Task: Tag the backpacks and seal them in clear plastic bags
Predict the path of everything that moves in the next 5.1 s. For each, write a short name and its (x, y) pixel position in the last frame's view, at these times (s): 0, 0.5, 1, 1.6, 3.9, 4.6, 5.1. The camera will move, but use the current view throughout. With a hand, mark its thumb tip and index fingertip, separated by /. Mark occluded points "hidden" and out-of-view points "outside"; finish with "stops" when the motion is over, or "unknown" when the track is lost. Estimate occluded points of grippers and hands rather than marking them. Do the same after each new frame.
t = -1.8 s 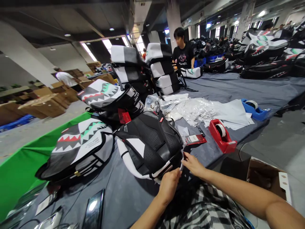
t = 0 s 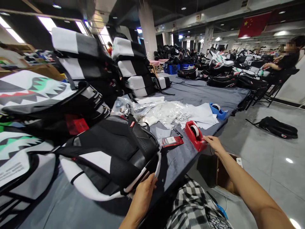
black and white backpack: (111, 158) (114, 156) (118, 157) (121, 155) (127, 168) (111, 168) (104, 175)
strip of clear tape: hidden (207, 144) (161, 177) hidden hidden hidden hidden
left hand: (157, 178)/(158, 178) (157, 177)/(158, 181) (162, 183)/(158, 180) (158, 177)/(159, 178) (40, 172)/(43, 178) unknown
right hand: (202, 135)/(202, 140) (205, 143)/(208, 148) (162, 175)/(164, 178) (155, 178)/(158, 179) (96, 170)/(89, 173) (55, 196)/(73, 191) (34, 171)/(29, 177)

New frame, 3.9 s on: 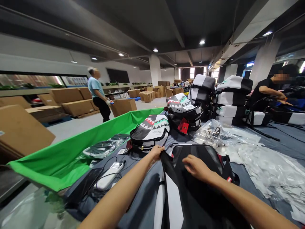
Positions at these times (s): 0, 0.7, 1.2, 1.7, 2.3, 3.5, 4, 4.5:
black and white backpack: (195, 188) (190, 176) (188, 179) (197, 189) (196, 182) (201, 193) (195, 196) (194, 184)
right hand: (185, 169)/(181, 167) (164, 163)/(169, 168) (169, 144)/(166, 145) outside (216, 152)/(218, 152) (233, 143)/(236, 142) (205, 133)/(208, 133) (197, 151)/(197, 144)

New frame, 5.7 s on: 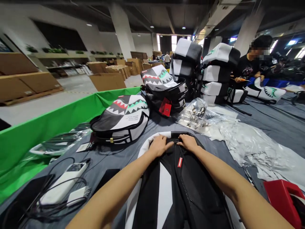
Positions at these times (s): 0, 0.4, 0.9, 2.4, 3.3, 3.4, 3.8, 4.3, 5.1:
black and white backpack: (177, 184) (181, 187) (175, 168) (165, 179) (173, 193) (174, 191) (178, 209) (184, 200) (182, 175)
left hand: (175, 145)/(170, 140) (182, 153)/(178, 142) (183, 153)/(180, 142) (187, 184)/(187, 184) (180, 180)/(182, 165) (181, 181)/(182, 164) (186, 208)/(188, 187) (181, 159)/(178, 148) (176, 160)/(175, 150)
right hand: (177, 143)/(179, 139) (185, 142)/(180, 138) (187, 137)/(183, 132) (169, 171)/(172, 174) outside (176, 228)/(178, 226) (169, 198)/(161, 192) (182, 166)/(175, 164) (200, 125)/(198, 126)

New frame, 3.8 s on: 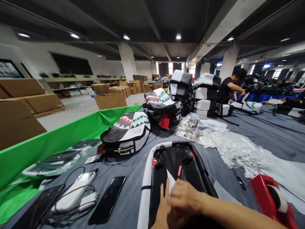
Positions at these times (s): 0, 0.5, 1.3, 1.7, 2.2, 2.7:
black and white backpack: (175, 188) (179, 181) (178, 167) (192, 185) stops
clear plastic bag: (192, 127) (192, 127) (190, 126) (209, 150) (180, 160) (186, 175)
left hand: (184, 209)/(185, 187) (178, 163)/(176, 155) (175, 165)/(174, 157) (188, 150)/(187, 156) (163, 162)/(171, 167) (184, 208)/(182, 207)
right hand: (169, 195)/(162, 191) (180, 170)/(173, 168) (193, 134)/(192, 135) (188, 170)/(183, 167) (207, 185)/(203, 186) (180, 198)/(173, 178)

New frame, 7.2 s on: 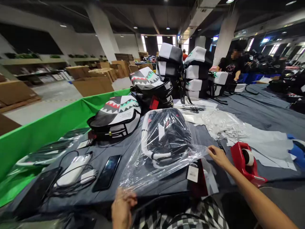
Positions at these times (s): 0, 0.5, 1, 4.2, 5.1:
clear plastic bag: (163, 149) (160, 150) (160, 153) (172, 153) (169, 154)
red hang tag with white label: (195, 177) (199, 178) (204, 178) hidden hidden
left hand: (128, 182)/(134, 187) (193, 168)/(190, 171) (195, 171)/(200, 167) (131, 184)/(134, 193) (127, 199)/(126, 201)
right hand: (206, 148)/(206, 150) (201, 164)/(199, 169) (205, 183)/(203, 185) (210, 166)/(212, 173) (218, 172)/(219, 170)

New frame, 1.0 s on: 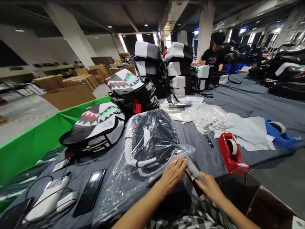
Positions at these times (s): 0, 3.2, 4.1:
clear plastic bag: (145, 159) (158, 157) (155, 158)
left hand: (184, 170)/(188, 165) (114, 200)/(121, 208) (112, 217)/(113, 218)
right hand: (195, 180)/(194, 182) (198, 162)/(202, 168) (205, 167)/(207, 164)

